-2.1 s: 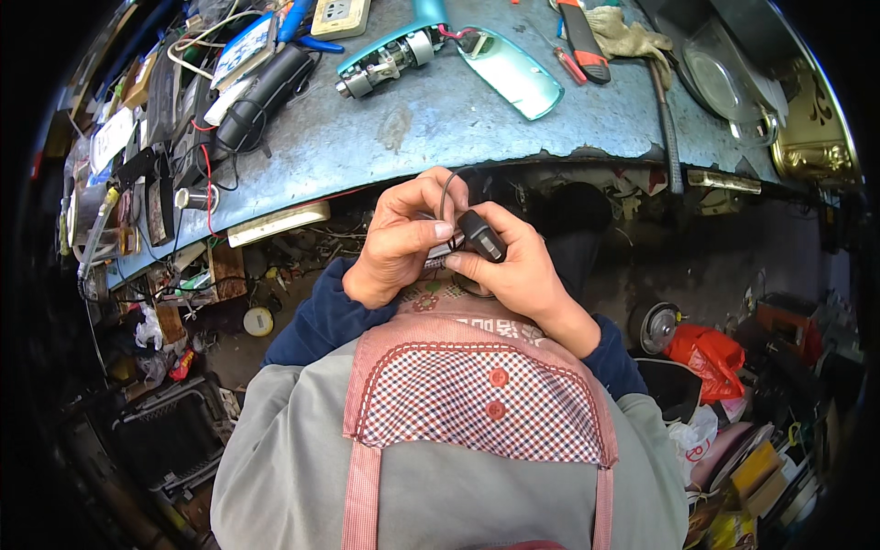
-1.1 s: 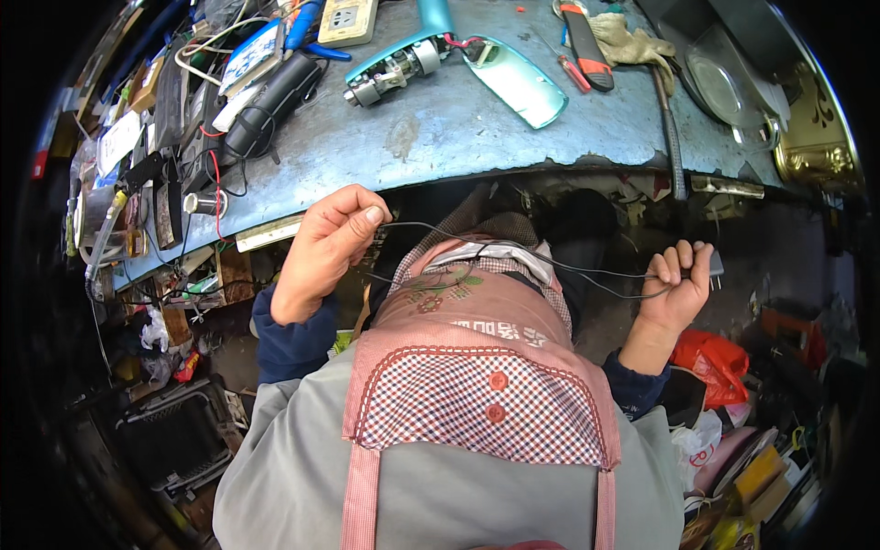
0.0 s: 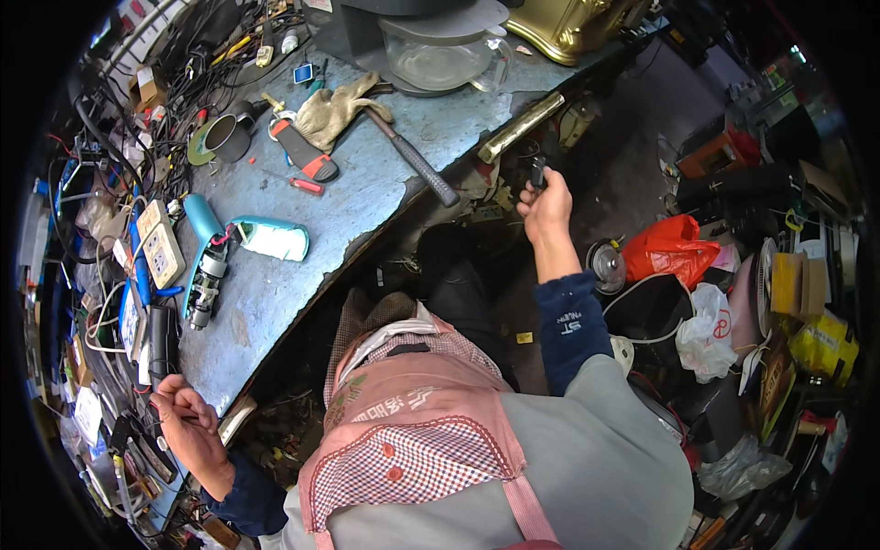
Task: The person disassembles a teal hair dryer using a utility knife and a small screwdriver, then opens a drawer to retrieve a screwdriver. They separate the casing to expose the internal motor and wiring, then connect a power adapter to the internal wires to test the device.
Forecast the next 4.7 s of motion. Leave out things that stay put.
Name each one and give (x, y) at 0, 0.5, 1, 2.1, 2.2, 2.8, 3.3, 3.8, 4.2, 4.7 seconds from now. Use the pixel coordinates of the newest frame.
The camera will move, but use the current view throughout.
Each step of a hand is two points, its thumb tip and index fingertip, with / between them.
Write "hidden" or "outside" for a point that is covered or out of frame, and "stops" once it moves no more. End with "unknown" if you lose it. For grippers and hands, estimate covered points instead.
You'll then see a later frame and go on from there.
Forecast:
black power adapter with thin cable: (538, 172) (507, 153) (360, 314) (265, 146) (265, 148) (271, 150) (272, 164) (266, 157) hidden hidden
teal hair dryer body with exposed motor: (208, 265) (208, 265) (208, 265) (228, 247) (234, 251) (235, 261) (233, 260) (222, 253) (213, 264) (198, 267)
teal casing cover with white lining: (272, 239) (272, 239) (272, 239) (272, 239) (284, 250) (287, 282) (293, 286) (281, 279) stops
left hand: (156, 391)/(177, 377) (207, 376)/(226, 379) (365, 348)/(356, 349) (244, 248)/(220, 241) (250, 260)/(223, 234) (248, 278)/(229, 243) (250, 278)/(229, 244) (218, 248)/(216, 243) (201, 256)/(198, 247) (262, 299)/(239, 249)
right hand: (544, 166)/(537, 173) (525, 140)/(519, 146) (368, 296)/(339, 284) (216, 157)/(221, 154) (221, 157)/(227, 155) (220, 177)/(221, 176) (226, 181)/(230, 179) (241, 127)/(235, 123) (262, 187)/(234, 185) (275, 226)/(250, 234)

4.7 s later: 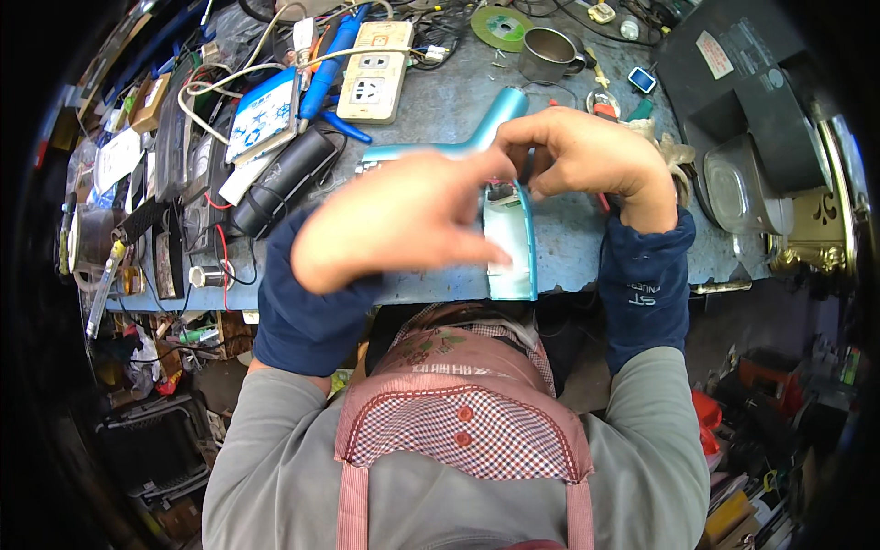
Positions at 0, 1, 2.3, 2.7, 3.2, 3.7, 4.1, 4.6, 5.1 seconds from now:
teal casing cover with white lining: (509, 242) (430, 226) (406, 211) (450, 240) (450, 240) (453, 224) (472, 222) (472, 224) (495, 223)
left hand: (494, 261)/(496, 179) (388, 244)/(407, 174) (381, 253)/(378, 198) (401, 190)/(385, 145) (424, 138)/(425, 135) (428, 119)/(425, 136) (430, 117)/(423, 136) (430, 119)/(425, 141) (435, 118)/(434, 150)
right hand: (542, 192)/(506, 169) (501, 186)/(479, 169) (498, 108)/(493, 88) (511, 139)/(476, 89) (505, 148)/(474, 103) (463, 161)/(488, 148) (485, 151)/(491, 145) (485, 150)/(490, 145) (499, 129)/(497, 131)

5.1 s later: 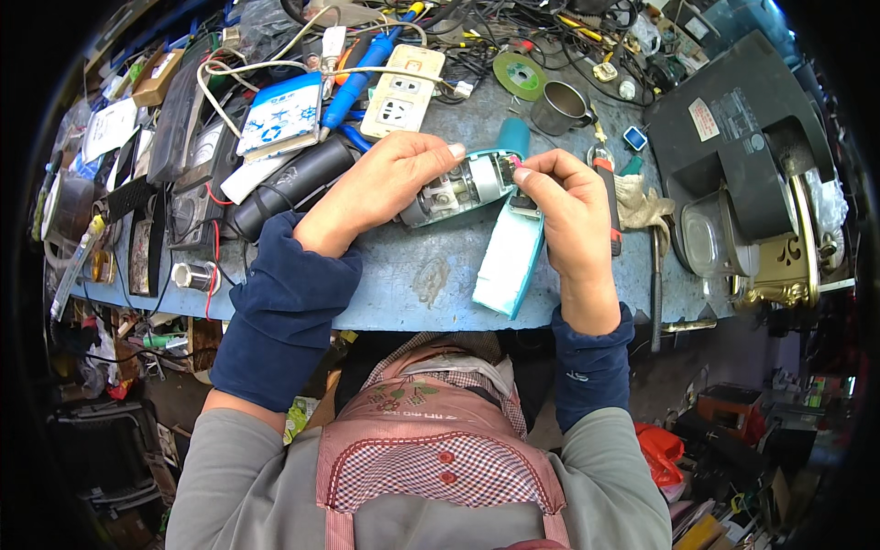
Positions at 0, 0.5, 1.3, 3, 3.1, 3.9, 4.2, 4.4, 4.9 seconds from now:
teal casing cover with white lining: (509, 258) (510, 264) (516, 261) (527, 259) (528, 258) (505, 243) (536, 241) (540, 245) (536, 250)
left hand: (463, 152)/(450, 183) (466, 168)/(459, 191) (473, 149)/(466, 182) (497, 127)/(505, 168) (497, 127)/(505, 168) (487, 141)/(496, 156) (483, 139)/(496, 158) (482, 138)/(495, 157) (485, 142)/(498, 165)

